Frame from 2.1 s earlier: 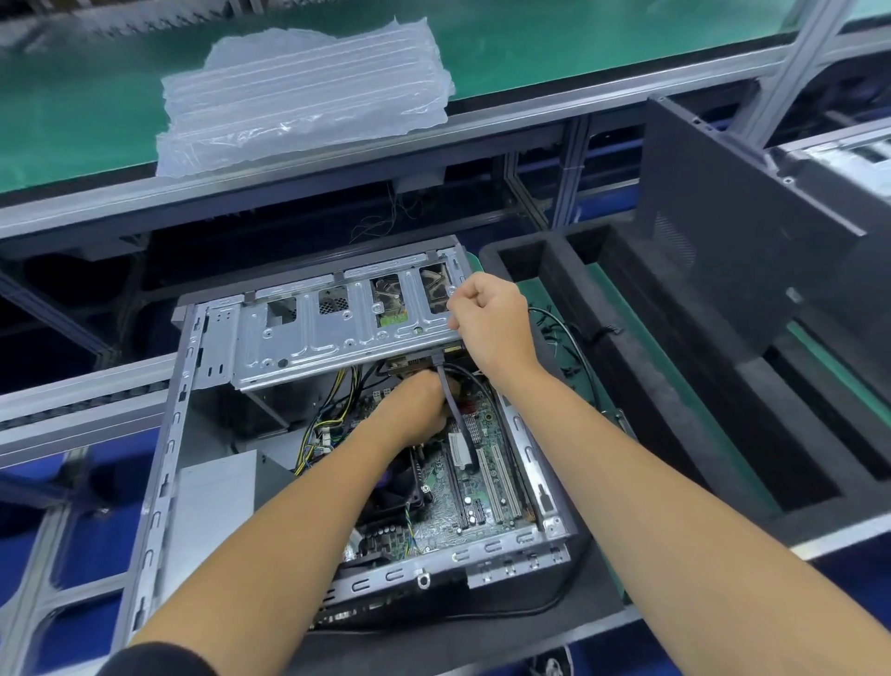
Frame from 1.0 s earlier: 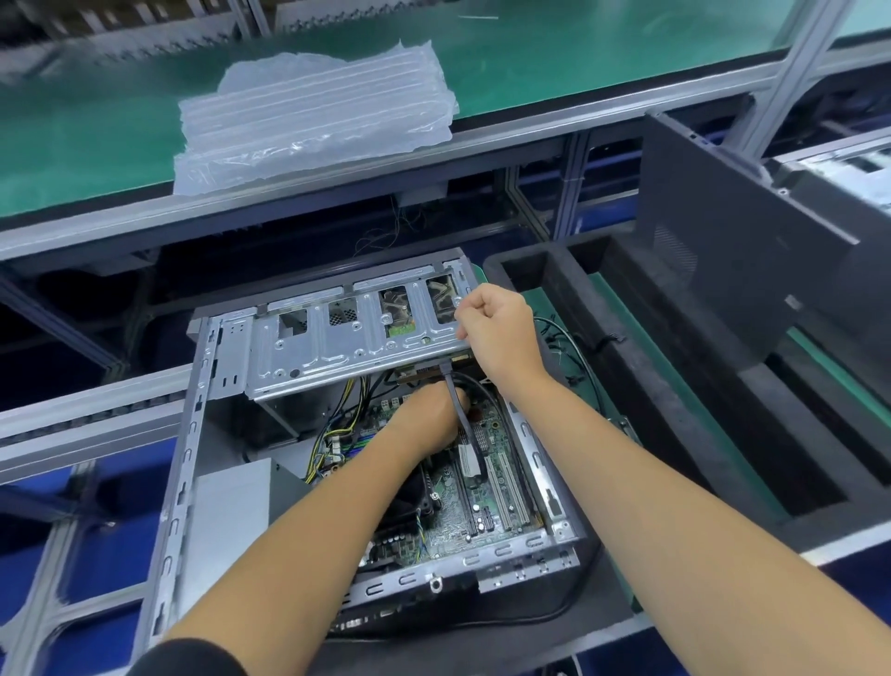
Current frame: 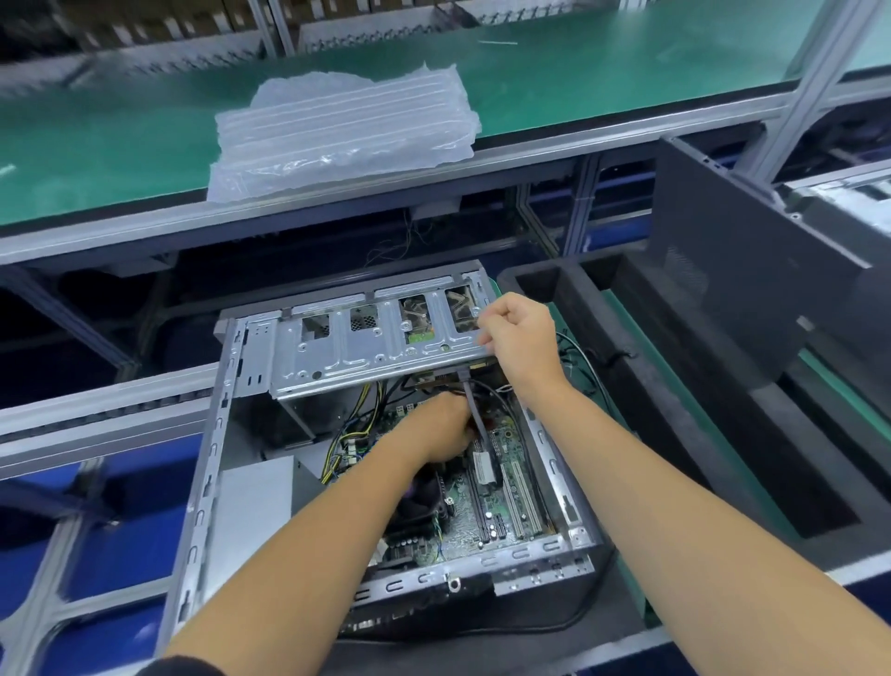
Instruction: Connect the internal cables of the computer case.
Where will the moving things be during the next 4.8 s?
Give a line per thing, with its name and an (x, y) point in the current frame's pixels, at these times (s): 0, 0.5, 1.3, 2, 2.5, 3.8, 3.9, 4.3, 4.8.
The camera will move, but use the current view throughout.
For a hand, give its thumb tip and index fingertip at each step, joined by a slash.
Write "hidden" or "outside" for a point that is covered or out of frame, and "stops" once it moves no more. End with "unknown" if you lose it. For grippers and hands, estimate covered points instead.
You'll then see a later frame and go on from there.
black power cable with connectors: hidden hidden hidden (582, 359) (613, 263) (379, 304) (405, 311) (465, 371) (478, 386)
flat dark SATA data cable: (476, 418) (478, 436) stops
left hand: (466, 425)/(463, 432) (456, 410)/(455, 416) (574, 335)/(593, 336) (560, 316)/(576, 322) (600, 299)/(605, 297) (362, 271)/(386, 262) (387, 286)/(408, 276) (461, 346)/(471, 355) (490, 341)/(501, 332)
right hand: (491, 322)/(480, 329) (512, 320)/(497, 322) (644, 343)/(632, 354) (588, 359)/(590, 364) (637, 228)/(617, 231) (384, 287)/(370, 275) (419, 250)/(401, 267) (472, 317)/(449, 318) (483, 362)/(461, 371)

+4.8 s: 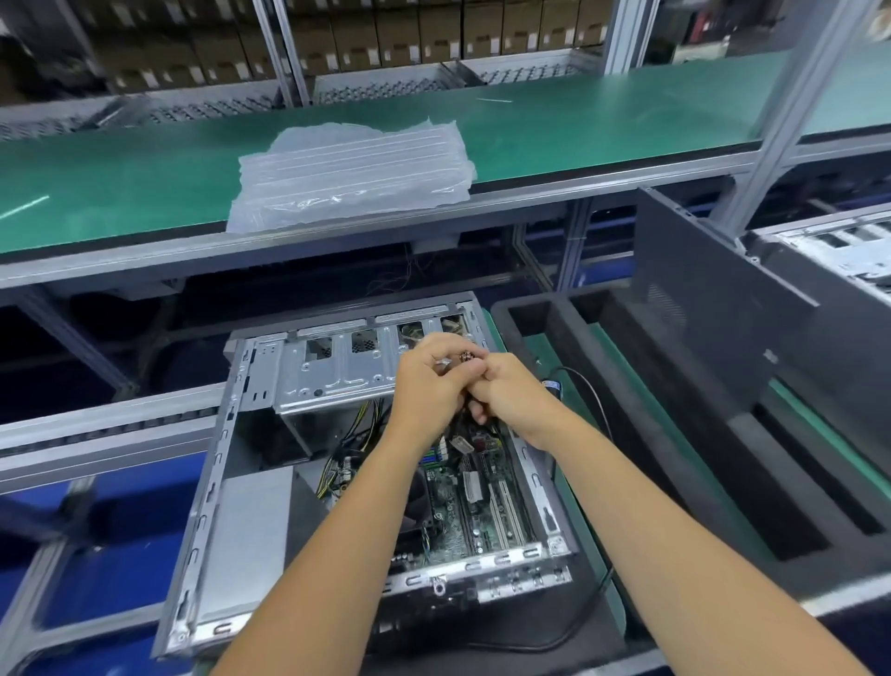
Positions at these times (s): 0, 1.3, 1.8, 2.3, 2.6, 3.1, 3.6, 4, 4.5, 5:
black power cable with connectors: (466, 404) (450, 399) (414, 380) (439, 393) (452, 399) (442, 399) (461, 420) (465, 428) (481, 443) (491, 410)
left hand: (478, 362)/(488, 354) (409, 396)/(417, 403) (501, 434)/(467, 457) (491, 380)/(471, 418) (401, 369)/(409, 416) (410, 347)/(427, 344) (450, 361)/(463, 379) (473, 372)/(483, 369) (486, 400)/(488, 400) (477, 404)/(477, 400)
right hand: (472, 383)/(451, 390) (439, 365)/(433, 362) unknown

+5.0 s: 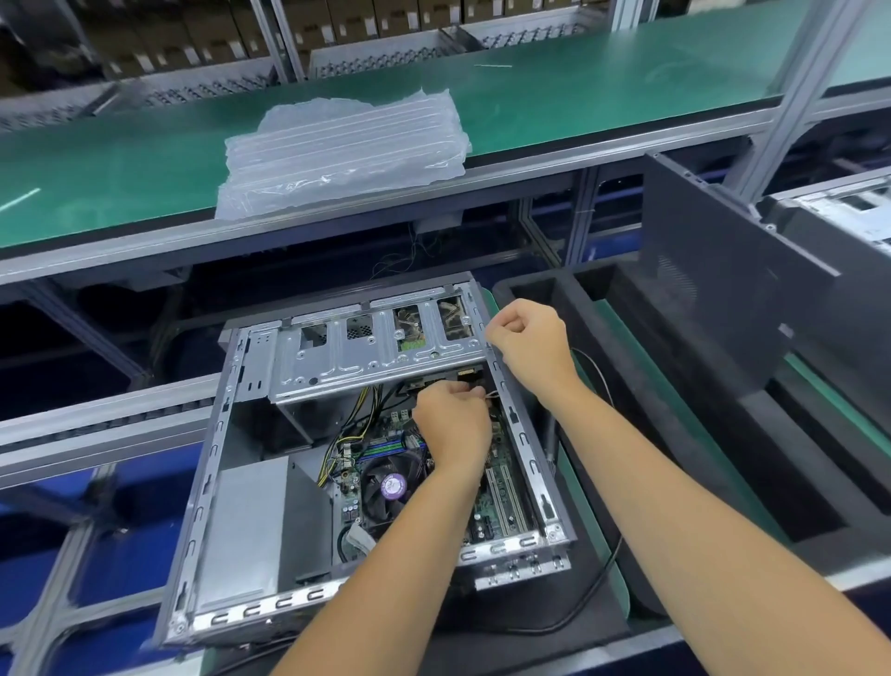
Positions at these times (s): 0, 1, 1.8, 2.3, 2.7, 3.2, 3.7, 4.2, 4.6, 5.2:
black power cable with connectors: (489, 394) (473, 384) (463, 448) (462, 441) (463, 436) (462, 432) (458, 446) (461, 462) (410, 445) (403, 439)
left hand: (475, 389)/(474, 385) (470, 393)/(479, 390) (440, 373)/(445, 378) (458, 376)/(458, 370) (457, 376)/(456, 375) (449, 370)/(445, 380) (425, 390)/(394, 430) (424, 408)/(421, 420) (392, 404)/(393, 419) (361, 438)/(377, 418)
right hand: (495, 326)/(492, 329) (480, 375)/(475, 374) (474, 373)/(469, 371) (472, 372)/(467, 369) (473, 376)/(476, 372) (464, 370)/(460, 344) (490, 379)/(462, 346) (483, 396)/(462, 361) (447, 501)/(446, 484) (439, 494)/(455, 483)

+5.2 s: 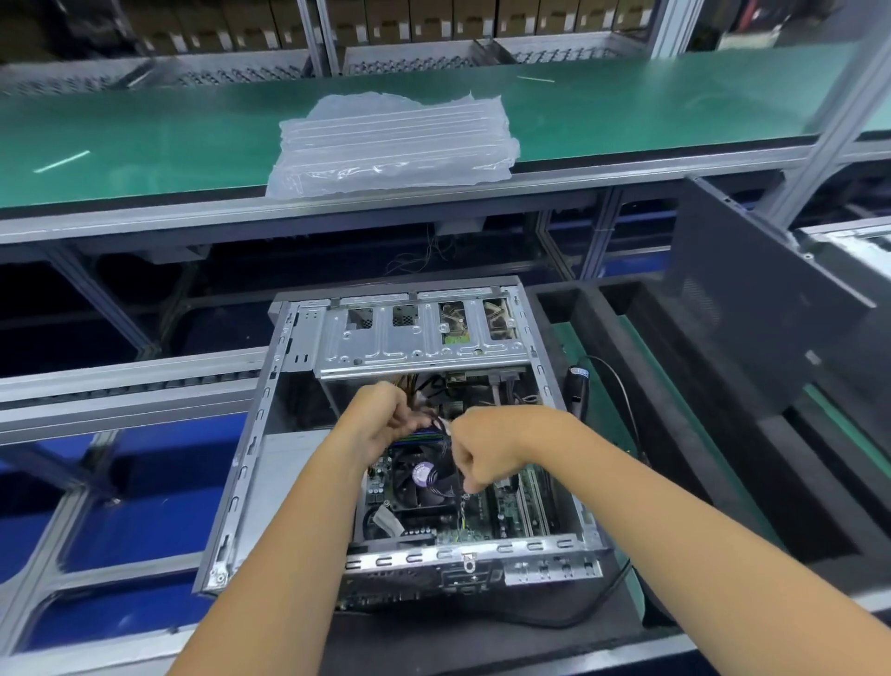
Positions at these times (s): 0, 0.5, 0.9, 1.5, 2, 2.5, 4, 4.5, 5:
black power cable with connectors: (440, 425) (475, 459) (480, 455) (479, 451) (480, 454) stops
left hand: (397, 420)/(412, 403) (423, 423)/(426, 414) (407, 413)/(407, 417) (408, 419)/(411, 416) (409, 409)/(396, 410) (385, 405)/(380, 407) (412, 422)/(407, 410) (428, 399)/(418, 409) (417, 402)/(420, 398)
right hand: (472, 481)/(492, 470) (504, 319)/(490, 333) (499, 330)/(494, 345) stops

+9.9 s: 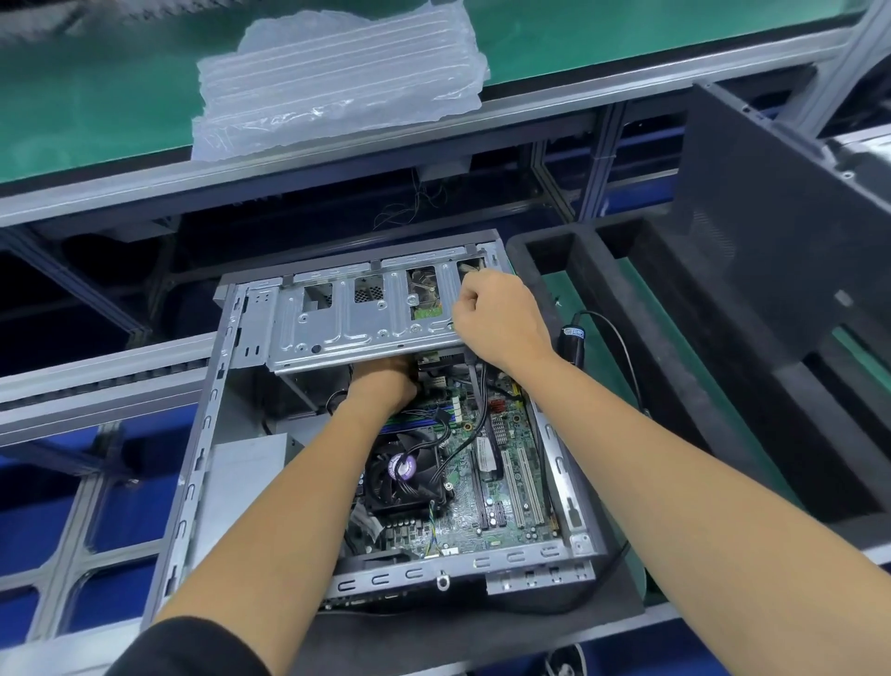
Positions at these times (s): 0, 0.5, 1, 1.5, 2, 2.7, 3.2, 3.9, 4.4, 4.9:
left hand: (409, 380)/(401, 373) (393, 372)/(392, 382) (357, 369)/(356, 364) (396, 374)/(390, 386) (359, 369)/(357, 362) (384, 349)/(381, 336) (393, 378)/(380, 397) (366, 366)/(366, 380) (382, 362)/(383, 359) (370, 343)/(387, 325)

